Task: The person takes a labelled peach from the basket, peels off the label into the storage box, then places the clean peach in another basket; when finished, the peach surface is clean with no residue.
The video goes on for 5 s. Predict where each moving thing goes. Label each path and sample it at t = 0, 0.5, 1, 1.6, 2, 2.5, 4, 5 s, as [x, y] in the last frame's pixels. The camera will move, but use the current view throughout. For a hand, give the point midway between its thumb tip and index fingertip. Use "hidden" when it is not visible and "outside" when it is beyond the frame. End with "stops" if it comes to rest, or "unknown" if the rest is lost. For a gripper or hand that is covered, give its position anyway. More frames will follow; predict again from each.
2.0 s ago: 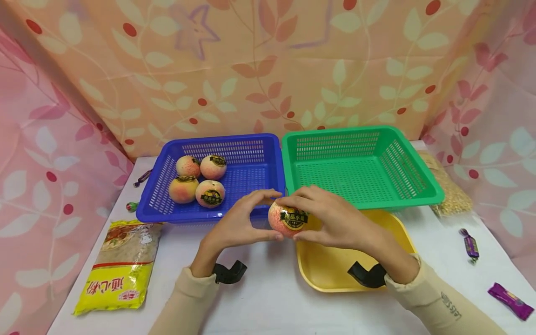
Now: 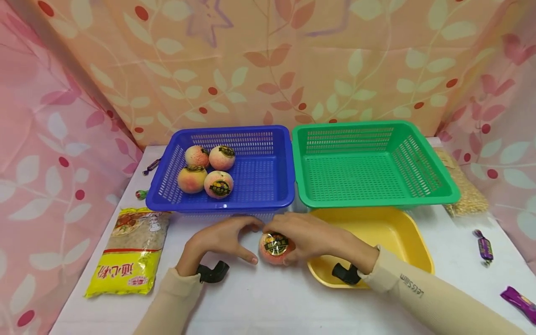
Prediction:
pink peach: [275, 248] [275, 246] [278, 249] [278, 246] [278, 245] [278, 246] [376, 137] [371, 148]
black and gold label: [276, 244] [275, 245] [280, 247] [305, 237] [331, 241] stops
left hand: [259, 246] [270, 247] [275, 249] [275, 247] [274, 247] [274, 246] [376, 135] [373, 146]
right hand: [271, 251] [274, 246] [274, 245] [304, 230] [328, 237] [329, 238] [429, 174] [429, 176]

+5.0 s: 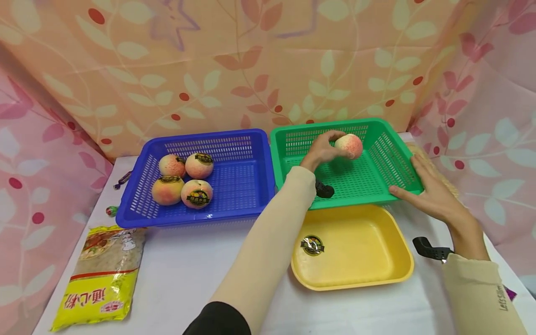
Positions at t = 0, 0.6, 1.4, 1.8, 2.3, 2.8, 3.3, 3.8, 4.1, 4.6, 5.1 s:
pink peach: [348, 147] [335, 154] [322, 156] stops
left hand: [351, 144] [343, 146] [341, 135] [331, 137] [241, 164] [164, 177] [140, 192] [139, 196] [139, 196] unknown

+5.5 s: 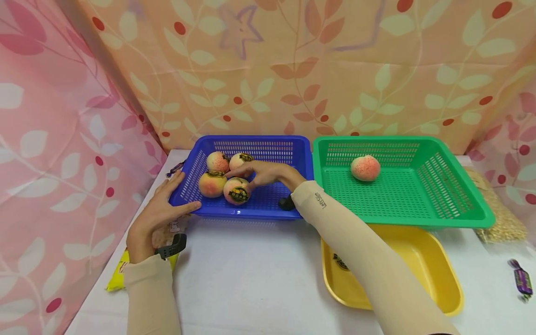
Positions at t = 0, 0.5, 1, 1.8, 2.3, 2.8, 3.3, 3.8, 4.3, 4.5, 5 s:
pink peach: [237, 191] [242, 188] [242, 187] [250, 177] [271, 221] [287, 255] [292, 263] [292, 264] [292, 258] [295, 259] [299, 260]
black and gold label: [239, 195] [240, 191] [236, 190] [248, 176] [270, 224] [284, 258] [290, 266] [290, 265] [290, 255] [293, 257] [300, 260]
left hand: [188, 186] [188, 186] [188, 186] [189, 185] [202, 180] [254, 208] [270, 235] [275, 249] [288, 259] [292, 261] [297, 262]
right hand: [235, 184] [241, 185] [238, 187] [249, 175] [272, 220] [286, 252] [291, 261] [291, 263] [296, 258] [296, 257] [297, 254]

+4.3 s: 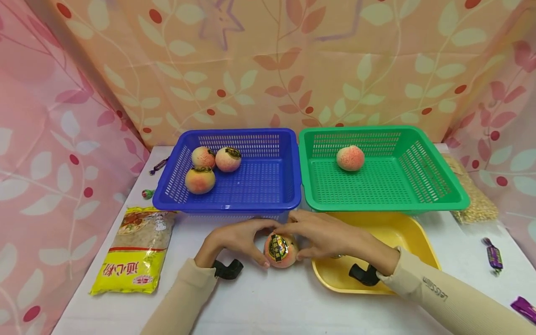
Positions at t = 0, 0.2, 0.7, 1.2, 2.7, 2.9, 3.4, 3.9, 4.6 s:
pink peach: [281, 249] [283, 251] [287, 251] [288, 250] [288, 254] [293, 254] [323, 219] [363, 173] [398, 156]
black and gold label: [279, 248] [282, 249] [289, 252] [298, 245] [347, 273] stops
left hand: [277, 252] [281, 253] [286, 254] [287, 252] [287, 256] [291, 255] [321, 219] [361, 172] [398, 155]
right hand: [285, 250] [284, 249] [285, 246] [299, 236] [351, 265] [360, 255] [412, 191] [443, 181] unknown

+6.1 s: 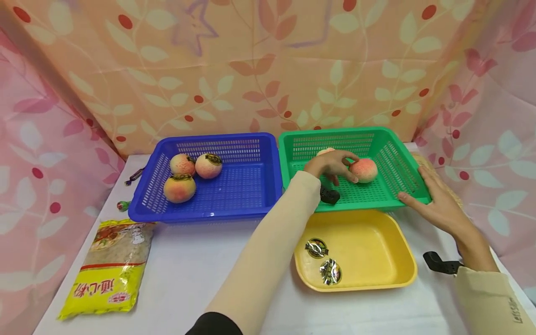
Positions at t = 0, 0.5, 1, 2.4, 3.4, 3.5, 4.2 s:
left hand: [361, 170] [352, 164] [277, 173] [150, 193] [151, 193] unknown
right hand: [414, 179] [414, 180] [413, 179] [333, 144] [205, 154] [203, 153] [204, 161]

